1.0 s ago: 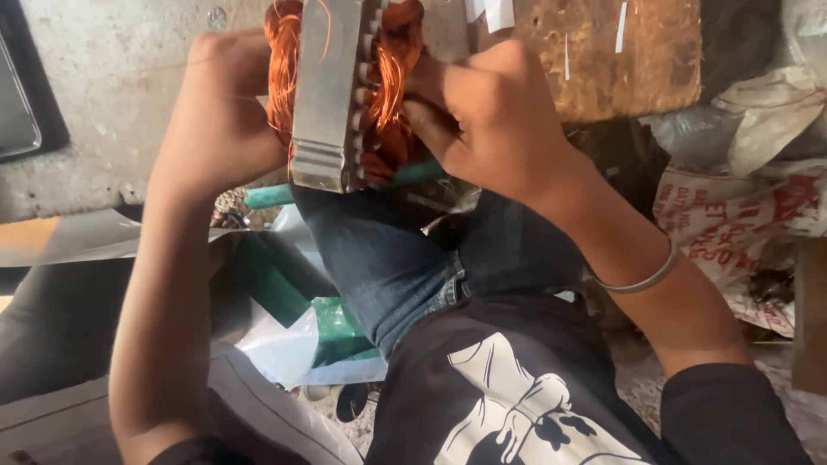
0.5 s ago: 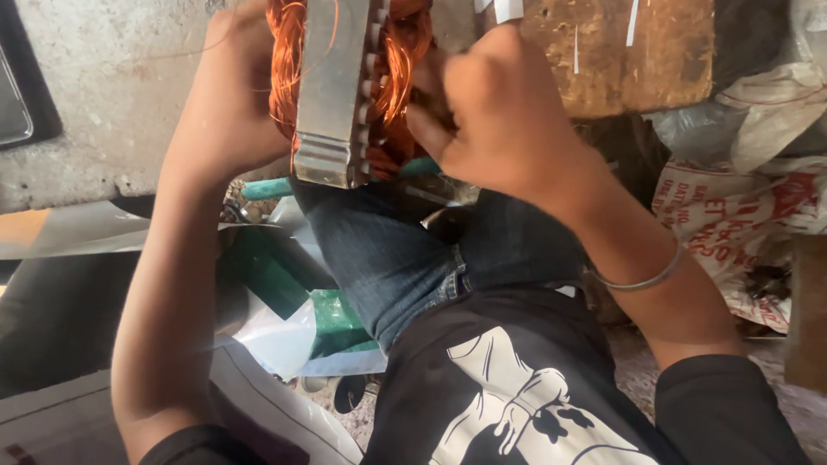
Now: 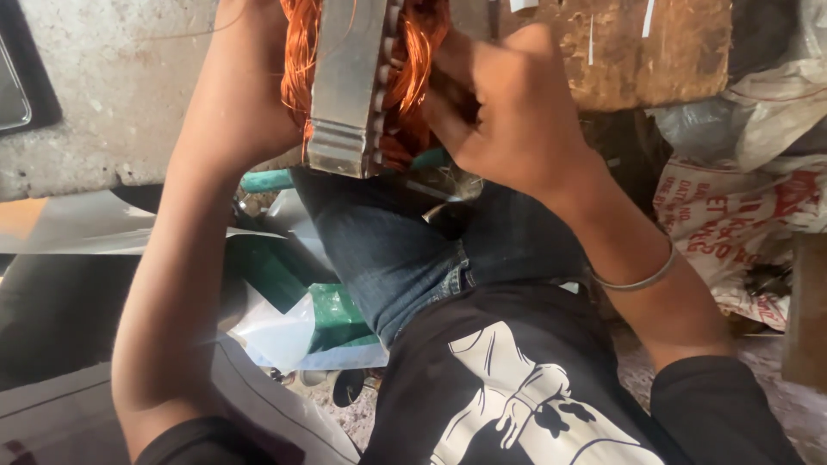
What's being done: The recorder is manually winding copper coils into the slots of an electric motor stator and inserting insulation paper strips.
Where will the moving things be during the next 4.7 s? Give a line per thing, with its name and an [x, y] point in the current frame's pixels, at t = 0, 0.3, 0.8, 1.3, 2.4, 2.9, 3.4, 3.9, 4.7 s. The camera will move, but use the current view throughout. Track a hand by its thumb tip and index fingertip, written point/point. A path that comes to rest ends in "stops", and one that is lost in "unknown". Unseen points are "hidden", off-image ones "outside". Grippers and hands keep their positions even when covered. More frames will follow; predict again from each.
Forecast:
motor stator with copper coils: [353, 62] [347, 66] [328, 74] [328, 65] [333, 76] [335, 65] [347, 69] [340, 72] [332, 76]
left hand: [359, 97]/[335, 11] [349, 87]/[342, 52] [326, 98]/[318, 61] [309, 76]/[308, 46] [339, 78]/[319, 67] [327, 85]/[317, 61] [323, 71]/[316, 44] [350, 39]/[327, 14] [336, 60]/[326, 44]
right hand: [423, 95]/[438, 76] [434, 98]/[446, 89] [413, 101]/[420, 78] [410, 94]/[414, 68] [407, 114]/[412, 85] [402, 104]/[410, 74] [408, 151]/[407, 86] [417, 107]/[420, 102] [404, 108]/[402, 85]

